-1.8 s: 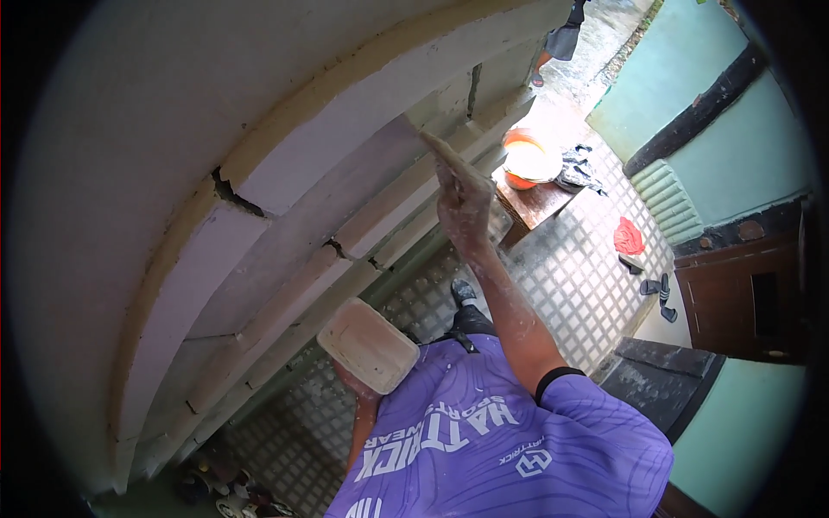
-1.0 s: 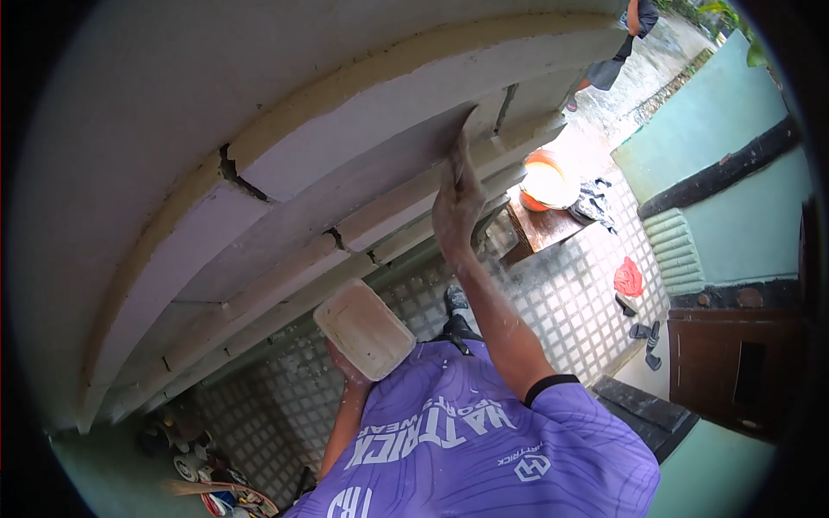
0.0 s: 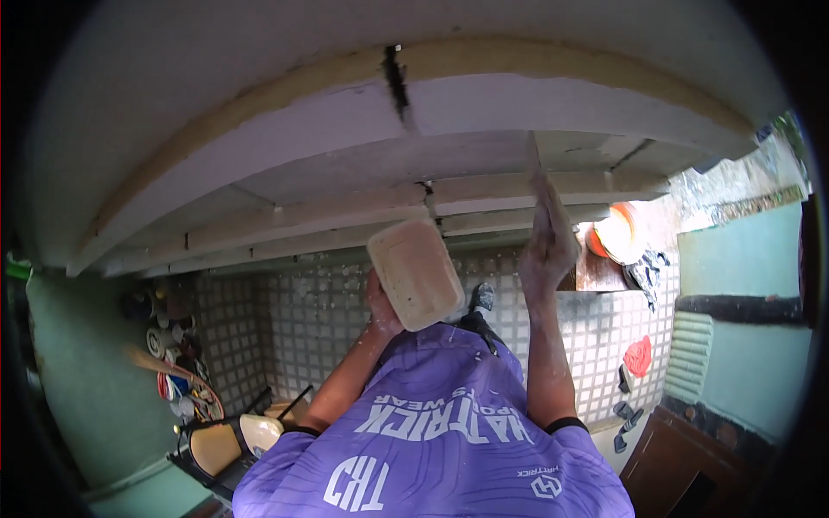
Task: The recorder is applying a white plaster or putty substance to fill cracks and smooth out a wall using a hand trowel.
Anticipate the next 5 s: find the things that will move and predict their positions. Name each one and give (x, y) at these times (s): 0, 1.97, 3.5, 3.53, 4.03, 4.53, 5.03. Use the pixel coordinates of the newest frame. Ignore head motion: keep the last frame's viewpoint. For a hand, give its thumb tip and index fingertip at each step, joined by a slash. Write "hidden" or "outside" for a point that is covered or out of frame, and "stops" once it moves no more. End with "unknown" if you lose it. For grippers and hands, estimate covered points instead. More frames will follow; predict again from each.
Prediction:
plaster-covered hand trowel: (539, 174) (390, 281) (608, 147) (604, 146) (587, 155) (549, 162) (584, 157)
right hand: (539, 205)/(545, 182) (402, 280)/(391, 259) (574, 187)/(615, 166) (565, 182)/(606, 159) (557, 189)/(593, 159) (535, 200)/(572, 163) (552, 192)/(595, 155)

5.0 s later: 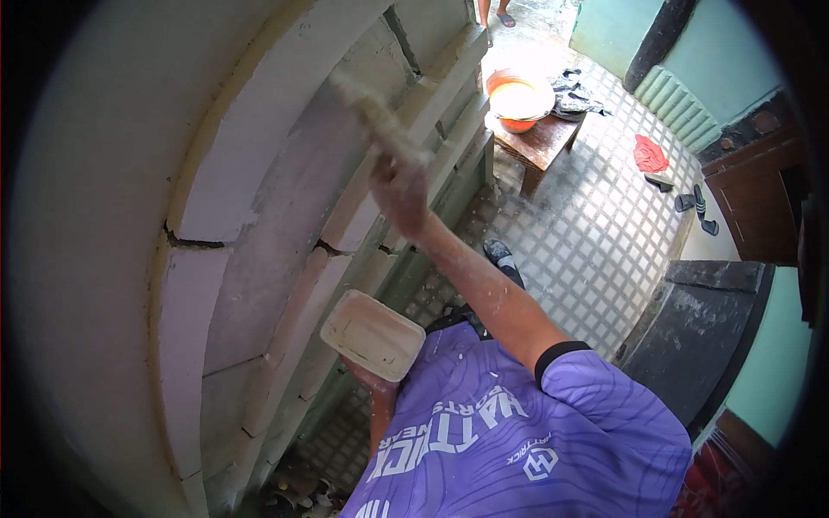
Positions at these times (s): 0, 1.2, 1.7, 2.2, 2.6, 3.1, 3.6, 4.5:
rectangular plastic tub of putty: hidden (379, 332) (387, 333) (386, 346) (383, 346) (387, 343) (407, 336) (412, 328)
plaster-covered hand trowel: (363, 104) (373, 115) (359, 132) (339, 146) (353, 125) (362, 120) (362, 123) (339, 124)
right hand: (383, 149)/(359, 95) (391, 140)/(382, 104) (384, 146)/(376, 109) (374, 154)/(345, 122) (378, 129)/(349, 102) (379, 124)/(362, 98) (407, 138)/(369, 112) (377, 163)/(339, 131)

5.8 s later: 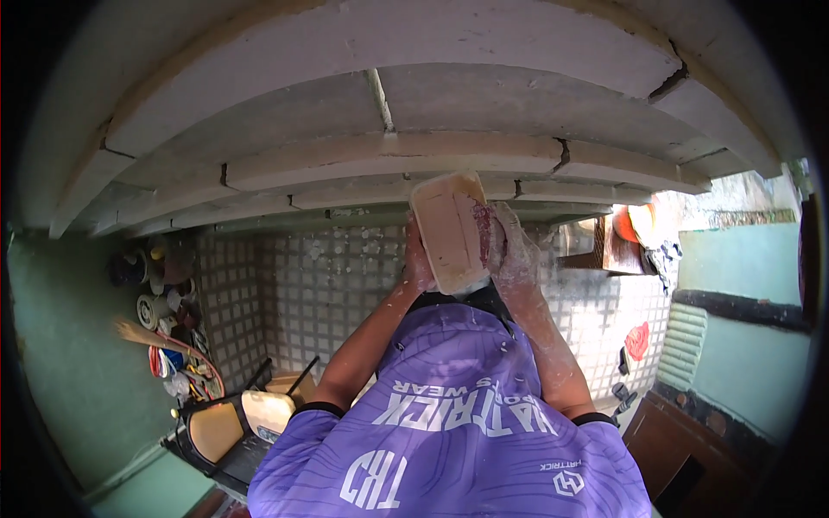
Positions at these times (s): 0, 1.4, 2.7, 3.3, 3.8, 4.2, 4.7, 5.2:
rectangular plastic tub of putty: (452, 234) (427, 225) (403, 222) (413, 229) (410, 234) (413, 235) (412, 241) (407, 239)
plaster-covered hand trowel: (479, 234) (449, 223) (682, 155) (668, 151) (679, 173) (689, 166) (686, 163) (673, 157)
left hand: (405, 217)/(443, 207) (389, 202)/(425, 195) (391, 230)/(385, 188) (388, 219)/(406, 196) (381, 214)/(407, 201) (378, 216)/(407, 202) (363, 222)/(401, 204) (367, 218)/(403, 201)
right hand: (489, 231)/(492, 210) (477, 214)/(479, 199) (671, 169)/(682, 165) (663, 174)/(677, 160) (674, 181)/(681, 175) (681, 179)/(689, 173) (678, 172)/(687, 169) (670, 172)/(677, 166)

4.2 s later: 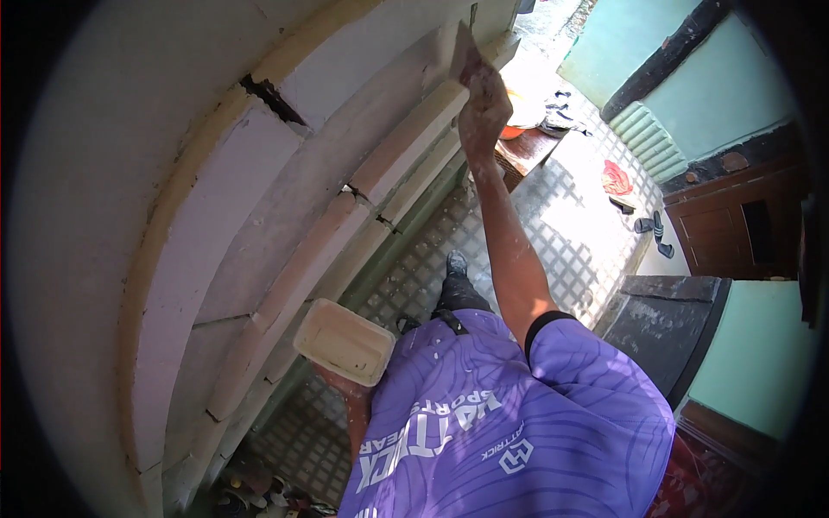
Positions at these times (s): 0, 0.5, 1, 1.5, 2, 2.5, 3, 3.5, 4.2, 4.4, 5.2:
plaster-covered hand trowel: (466, 57) (462, 57) (450, 65) (444, 76) (438, 70) (412, 95) (432, 82) (455, 76) (444, 85) (442, 71) (437, 69)
right hand: (471, 77)/(473, 62) (464, 75)/(469, 60) (461, 79)/(462, 66) (455, 87)/(458, 72) (436, 87)/(440, 60) (420, 101)/(419, 75) (430, 118)/(433, 78) (434, 99)/(443, 67) (449, 101)/(455, 80) (446, 83)/(445, 68) (431, 86)/(432, 61)

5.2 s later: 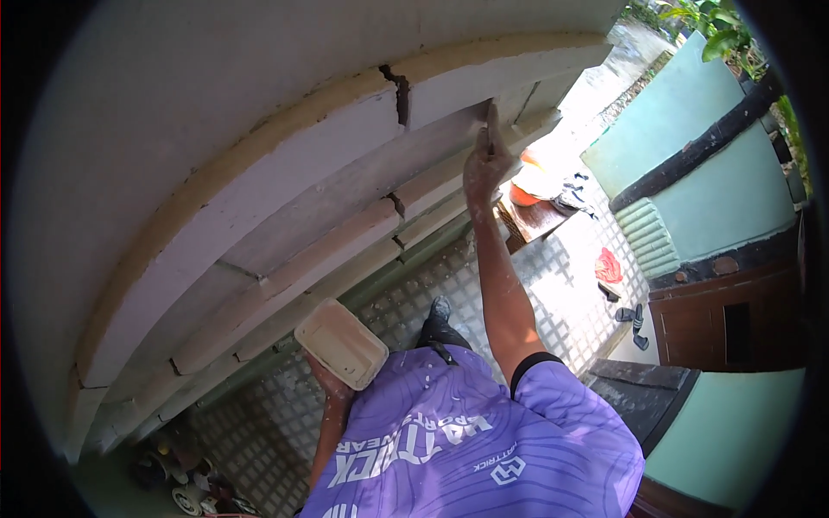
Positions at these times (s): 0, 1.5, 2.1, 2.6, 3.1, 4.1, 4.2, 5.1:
plaster-covered hand trowel: (491, 123) (473, 137) (465, 121) (467, 124) (453, 130) (429, 148) (440, 155) (428, 152)
right hand: (482, 135)/(488, 115) (466, 164)/(473, 147) (454, 143)/(466, 107) (450, 165)/(462, 128) (448, 168)/(458, 134) (437, 180)/(441, 140) (447, 189)/(455, 149) (448, 179)/(456, 140)

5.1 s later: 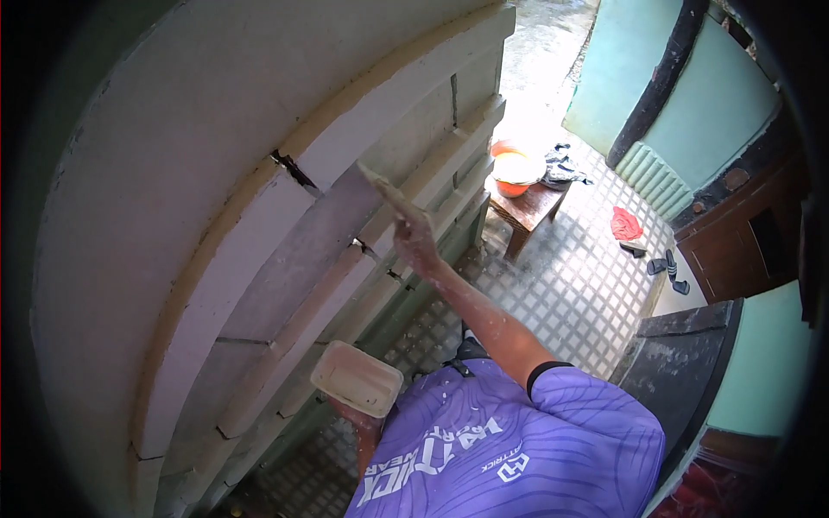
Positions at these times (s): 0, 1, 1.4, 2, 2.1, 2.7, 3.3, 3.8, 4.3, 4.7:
plaster-covered hand trowel: (380, 185) (390, 169) (453, 104) (420, 149) (396, 194) (403, 167) (465, 146) (463, 144) (436, 156) (380, 202)
right hand: (410, 204)/(401, 166) (416, 183)/(399, 154) (450, 126)/(453, 100) (427, 179)/(428, 145) (419, 204)/(416, 174) (417, 209)/(407, 176) (447, 164)/(454, 127) (444, 170)/(447, 152) (426, 179)/(427, 151) (395, 219)/(385, 186)

